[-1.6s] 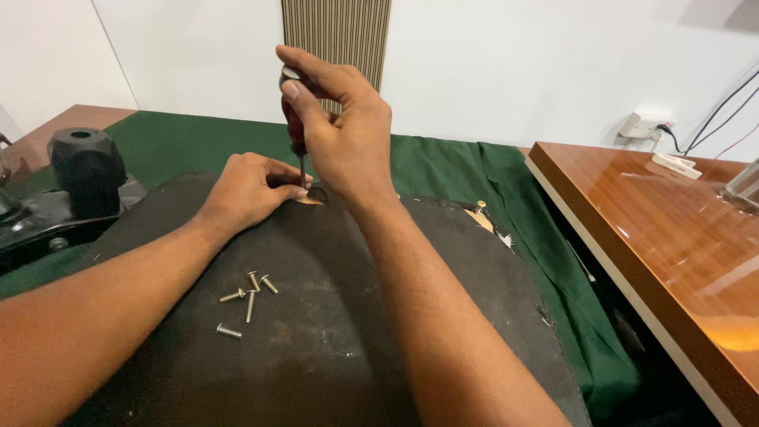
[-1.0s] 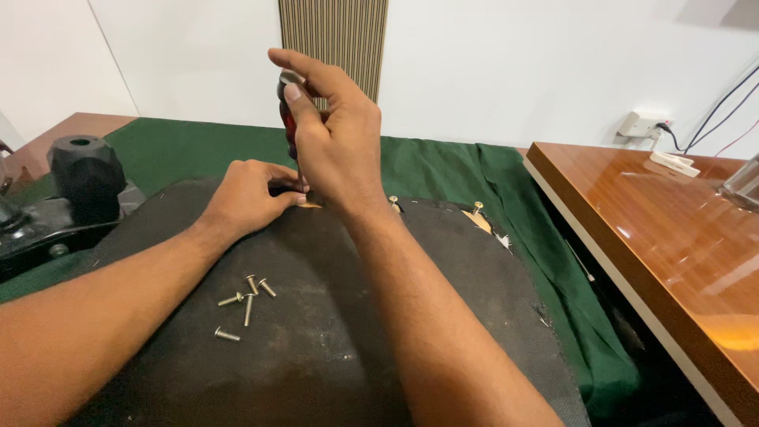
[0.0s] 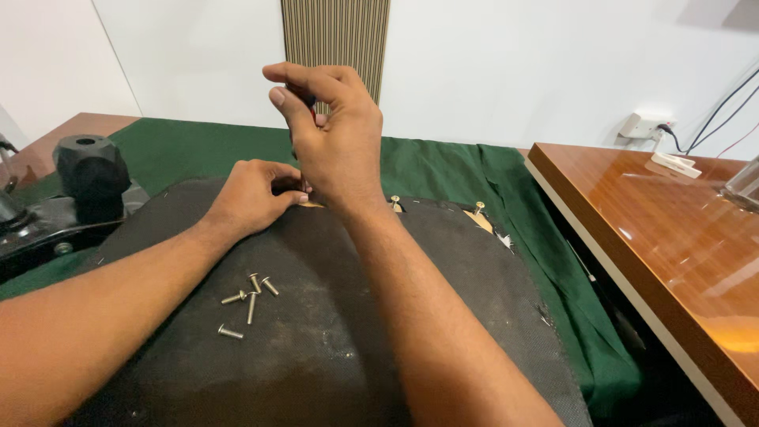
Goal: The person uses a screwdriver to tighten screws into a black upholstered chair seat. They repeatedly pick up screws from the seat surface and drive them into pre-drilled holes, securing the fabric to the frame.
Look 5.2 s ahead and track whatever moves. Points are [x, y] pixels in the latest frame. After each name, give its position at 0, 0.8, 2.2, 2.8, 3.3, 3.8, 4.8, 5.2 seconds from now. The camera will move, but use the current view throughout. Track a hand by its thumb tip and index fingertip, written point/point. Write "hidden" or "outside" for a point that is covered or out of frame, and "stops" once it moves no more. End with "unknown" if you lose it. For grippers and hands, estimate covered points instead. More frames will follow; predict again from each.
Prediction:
right hand: [275, 89]/[269, 68] [300, 77]/[281, 44] [276, 88]/[282, 64] [303, 88]/[278, 63] [288, 86]/[290, 61] [285, 95]/[285, 65] [299, 96]/[278, 69] [281, 94]/[277, 70]

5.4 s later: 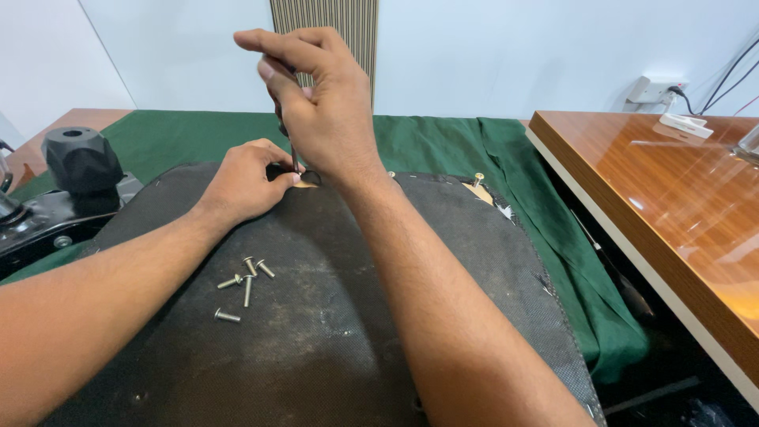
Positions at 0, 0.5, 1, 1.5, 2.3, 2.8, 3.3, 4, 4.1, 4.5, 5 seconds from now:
red and black screwdriver: [285, 115] [288, 113] [291, 106] [288, 109] [288, 107] [286, 108] [287, 107] [291, 104] [291, 105] [298, 102] [292, 100]
left hand: [294, 176]/[296, 168] [297, 177]/[299, 167] [303, 175]/[287, 174] [294, 177]/[292, 167] [297, 176]/[292, 171] [302, 173]/[287, 177] [295, 176]/[291, 172] [292, 177]/[291, 165] [292, 176]/[294, 167] [301, 174]/[288, 172] [304, 177]/[284, 179]
right hand: [269, 64]/[245, 39] [257, 69]/[248, 35] [275, 53]/[265, 17] [281, 62]/[259, 26] [278, 56]/[260, 11] [284, 63]/[260, 17] [258, 67]/[256, 33] [261, 59]/[268, 23] [264, 57]/[264, 21] [277, 51]/[272, 22] [294, 52]/[286, 16]

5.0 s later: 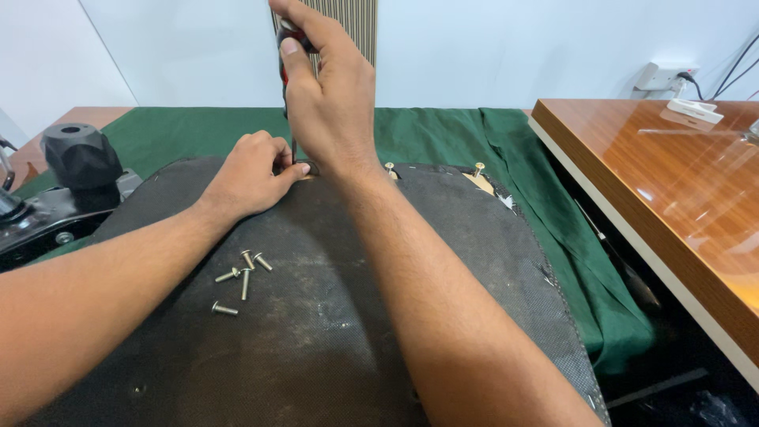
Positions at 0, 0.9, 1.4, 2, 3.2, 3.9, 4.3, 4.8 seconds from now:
left hand: [304, 170]/[283, 172] [287, 170]/[293, 160] [299, 170]/[284, 169] [296, 169]/[287, 164] [302, 173]/[285, 166] [298, 172]/[287, 160] [296, 170]/[289, 163] [305, 169]/[284, 169]
right hand: [288, 40]/[280, 2] [267, 49]/[272, 6] [278, 44]/[273, 10] [284, 57]/[278, 11] [257, 40]/[261, 5] [267, 44]/[265, 10] [294, 35]/[270, 4] [281, 46]/[266, 2]

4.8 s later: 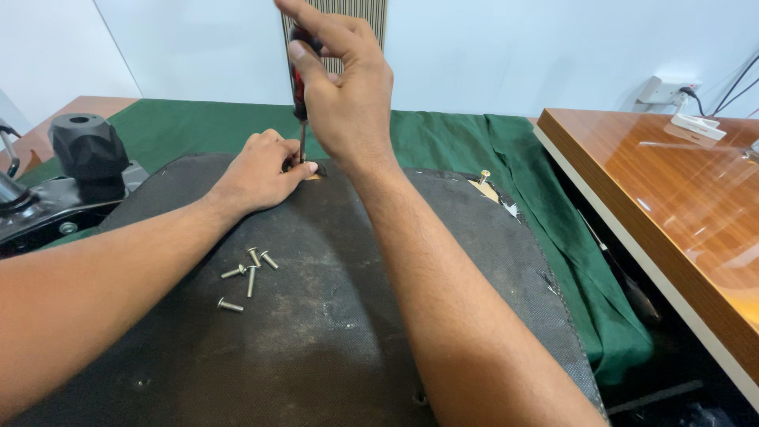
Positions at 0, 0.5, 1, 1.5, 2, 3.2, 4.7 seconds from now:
red and black screwdriver: [300, 95] [300, 96] [299, 96] [302, 95] [373, 105] [400, 173] [305, 87]
right hand: [299, 48]/[287, 5] [289, 45]/[286, 12] [284, 42]/[284, 8] [288, 48]/[296, 2] [382, 0]/[395, 1] [402, 75]/[395, 119] [286, 43]/[311, 44]

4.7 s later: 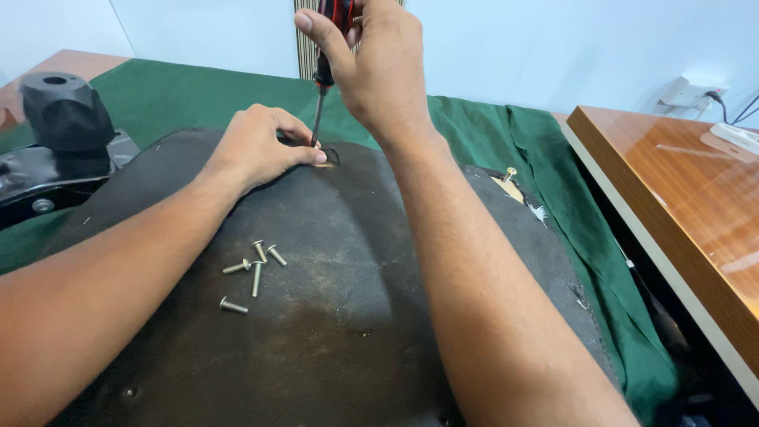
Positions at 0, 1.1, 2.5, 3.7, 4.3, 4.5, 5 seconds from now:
red and black screwdriver: [326, 64] hidden [302, 66] [305, 70] stops
left hand: [321, 160]/[314, 147] [318, 138]/[319, 123] [316, 138]/[320, 122] [319, 140]/[314, 128] [316, 139]/[324, 120] stops

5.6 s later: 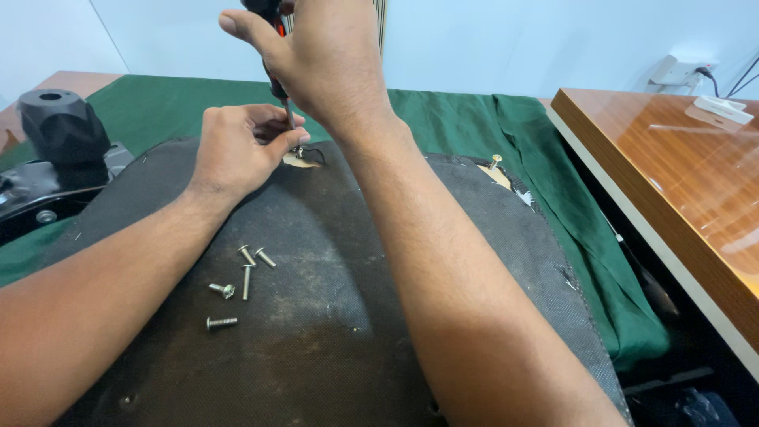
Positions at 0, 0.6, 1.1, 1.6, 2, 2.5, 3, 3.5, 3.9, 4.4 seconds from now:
right hand: [225, 18]/[271, 14] [242, 13]/outside [220, 27]/[255, 3] [237, 32]/[248, 2] [223, 40]/[257, 21] [225, 2]/outside [248, 18]/[269, 16] [241, 14]/[263, 18] [259, 29]/[269, 22] [223, 43]/[259, 19]

